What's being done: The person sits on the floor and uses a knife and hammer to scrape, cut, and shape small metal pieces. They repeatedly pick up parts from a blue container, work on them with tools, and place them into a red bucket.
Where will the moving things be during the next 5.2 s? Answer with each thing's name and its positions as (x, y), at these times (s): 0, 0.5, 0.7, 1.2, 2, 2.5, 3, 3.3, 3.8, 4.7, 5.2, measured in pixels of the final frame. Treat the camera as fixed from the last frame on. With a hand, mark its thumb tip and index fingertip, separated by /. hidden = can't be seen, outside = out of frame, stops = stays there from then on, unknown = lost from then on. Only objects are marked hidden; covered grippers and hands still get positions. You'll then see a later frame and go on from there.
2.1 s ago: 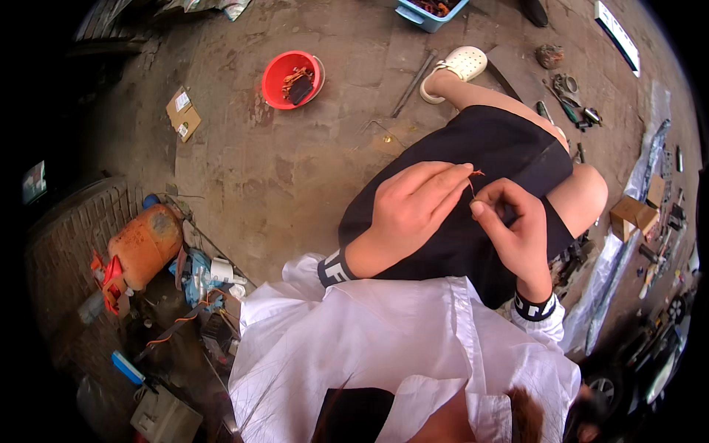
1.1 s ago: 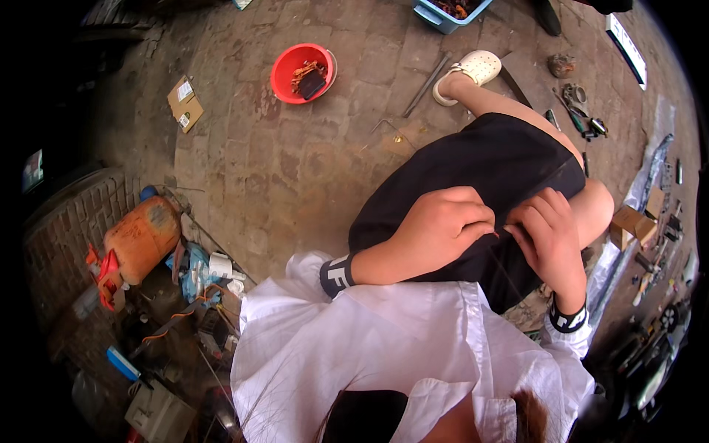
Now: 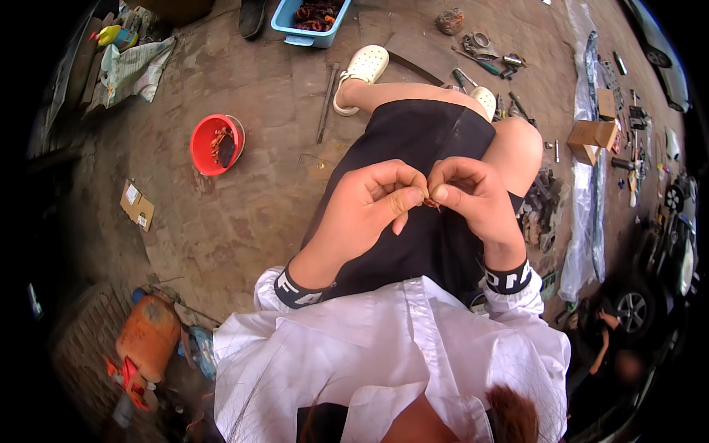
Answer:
short twisted copper wire: (432, 203) (425, 203) (426, 205) (426, 222) (431, 196) (427, 196) (430, 200) (445, 196) (446, 203) (440, 191) (443, 194)
left hand: (418, 190)/(422, 193) (413, 202)/(412, 199) (416, 205)/(419, 205) (406, 209)/(413, 220) (422, 200)/(427, 187) (427, 202)/(421, 192) (426, 208)/(420, 203) (430, 202)/(435, 193) (439, 204)/(437, 198) (434, 194)/(434, 188) (427, 187)/(432, 188)
right hand: (437, 188)/(431, 186) (439, 203)/(422, 196) (437, 210)/(422, 199) (438, 226)/(421, 212) (441, 195)/(442, 185) (443, 198)/(440, 189) (437, 202)/(444, 197) (447, 195)/(453, 189) (449, 198)/(458, 197) (446, 196)/(455, 189) (442, 204)/(455, 195)

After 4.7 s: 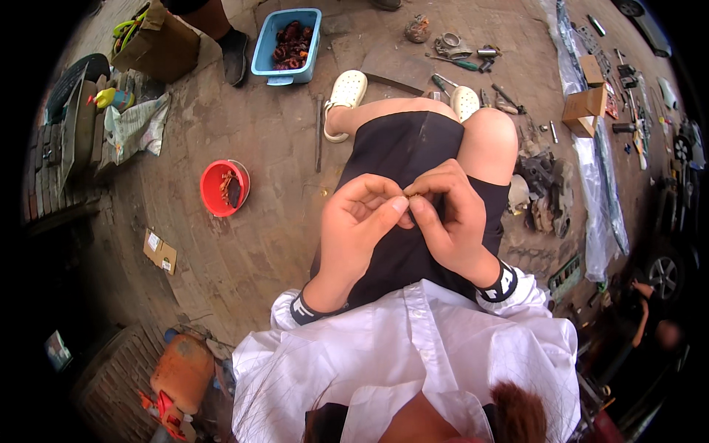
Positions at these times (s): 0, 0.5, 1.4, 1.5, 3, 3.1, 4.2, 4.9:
left hand: (399, 200)/(401, 195) (392, 194)/(400, 195) (411, 207)/(403, 195) (410, 205)/(403, 194) (276, 94)/(269, 91) (276, 106)/(271, 105) (306, 216)/(303, 217) (207, 143)/(206, 147)
right hand: (413, 199)/(418, 191) (411, 208)/(418, 197) (432, 211)/(428, 210) (434, 210)/(428, 208) (345, 230)/(299, 204) (343, 225)/(298, 201) (278, 291)/(270, 262) (537, 175)/(549, 161)

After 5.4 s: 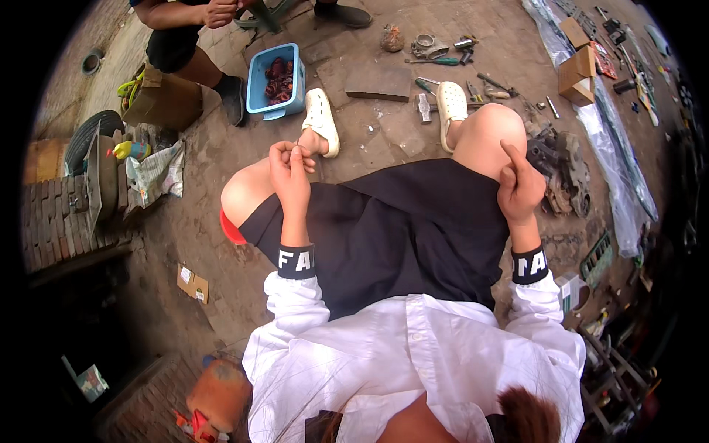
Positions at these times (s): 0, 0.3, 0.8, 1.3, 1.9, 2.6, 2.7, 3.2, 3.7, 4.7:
thin pale wire strip: hidden hidden hidden (334, 130) (364, 72) (378, 100) (380, 96) (381, 96) (387, 79) (386, 71)
small silvery metal piece: hidden hidden hidden hidden hidden hidden hidden (438, 157) (396, 83) (386, 77)
left hand: (296, 147)/(296, 147) (305, 147)/(307, 146) (308, 155)/(311, 156) (337, 139)/(339, 132) (349, 77)/(360, 64) (372, 96)/(370, 99) (375, 97)/(373, 99) (377, 98)/(376, 101) (380, 81)/(381, 81) (380, 74)/(380, 72)
right hand: (510, 161)/(514, 139) (516, 130)/(504, 94) (426, 117)/(410, 121) (407, 167)/(405, 170) (370, 67)/(359, 78) (389, 101)/(385, 106) (412, 124)/(409, 128) (435, 156)/(438, 155) (396, 84)/(398, 82) (385, 79)/(387, 73)

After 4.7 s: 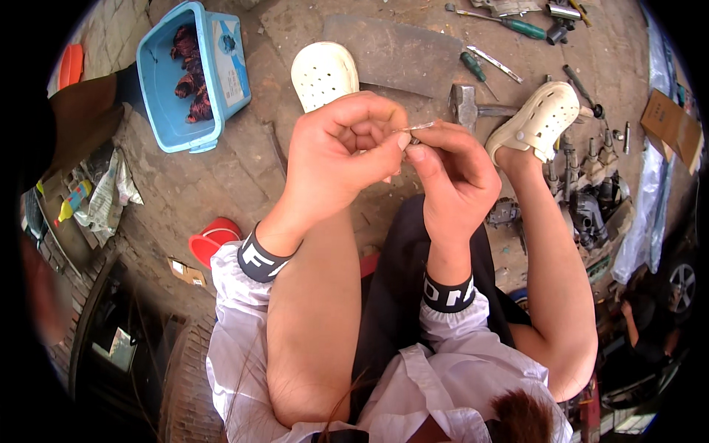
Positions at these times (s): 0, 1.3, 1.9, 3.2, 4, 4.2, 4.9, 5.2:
thin pale wire strip: (418, 127) (375, 89) (369, 84) (362, 77) stops
steel-headed hammer: (487, 110) (487, 110) (491, 110) (455, 51) (516, 89) (522, 106) (510, 88) (510, 88)
small silvery metal piece: (414, 141) (407, 65) (407, 55) stops
left hand: (401, 139)/(402, 124) (369, 100)/(370, 95) (360, 93)/(364, 87) (358, 87)/(360, 88) stops
right hand: (411, 150)/(419, 133) (406, 62)/(411, 60) (518, 123)/(523, 105) (472, 71)/(503, 81) (535, 104)/(564, 100) (537, 114)/(556, 103) (420, 60)/(414, 51) (422, 51)/(425, 44)

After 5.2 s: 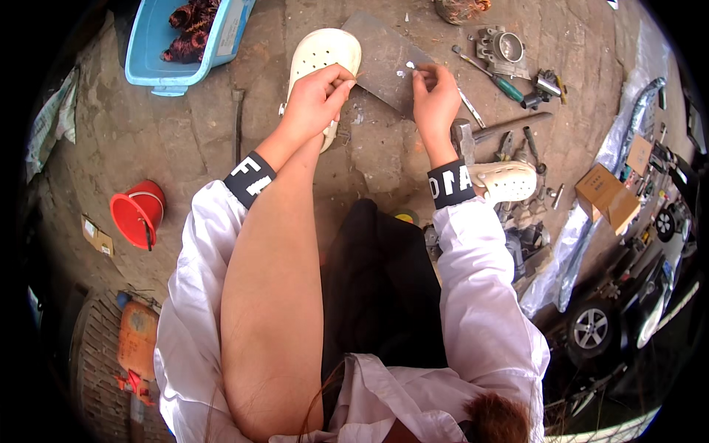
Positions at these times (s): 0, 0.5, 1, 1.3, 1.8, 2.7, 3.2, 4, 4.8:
thin pale wire strip: (359, 76) (385, 70) (387, 72) (388, 72) (389, 73) hidden hidden (393, 70) (399, 79)
left hand: (350, 86)/(351, 86) (377, 72)/(380, 74) (378, 76)/(379, 78) (378, 77)/(379, 78) (378, 75)/(379, 74) (379, 74)/(378, 75) (376, 74)/(379, 76) (385, 70)/(389, 71) (390, 82)/(394, 78)
right hand: (417, 77)/(422, 71) (413, 78)/(419, 77) (410, 69)/(417, 67) (408, 69)/(417, 67) (403, 78)/(408, 78) (410, 69)/(429, 65) (402, 62)/(409, 59) (402, 69)/(393, 75) (407, 91)/(404, 94)

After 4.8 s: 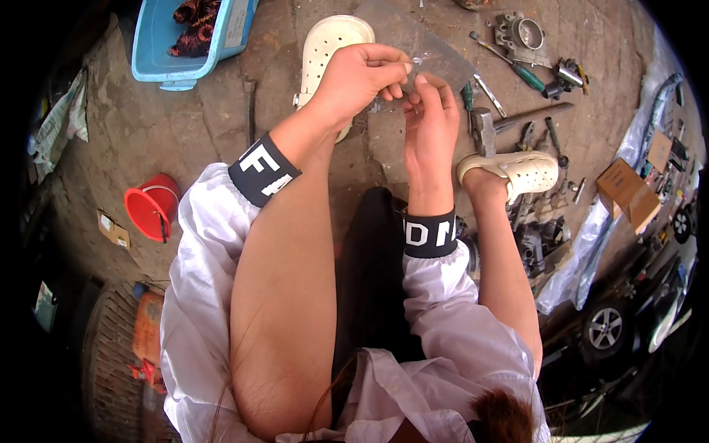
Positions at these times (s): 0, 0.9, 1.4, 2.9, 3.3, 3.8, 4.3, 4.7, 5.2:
thin pale wire strip: (414, 65) (420, 68) (416, 70) (413, 70) (389, 57) (399, 64) (419, 83) (439, 88) (417, 102)
left hand: (405, 68)/(410, 64) (407, 71)/(409, 68) (409, 68)/(413, 69) (409, 65)/(413, 69) (386, 58)/(389, 60) (392, 68)/(391, 69) (411, 88)/(408, 87) (427, 96)/(430, 92) (412, 104)/(403, 107)
right hand: (424, 78)/(420, 81) (418, 78)/(420, 80) (417, 81)/(407, 82) (418, 76)/(423, 77) (432, 80)/(432, 80) (528, 12)/(534, 22) (428, 85)/(425, 82) (454, 89)/(451, 95) (430, 103)/(424, 107)

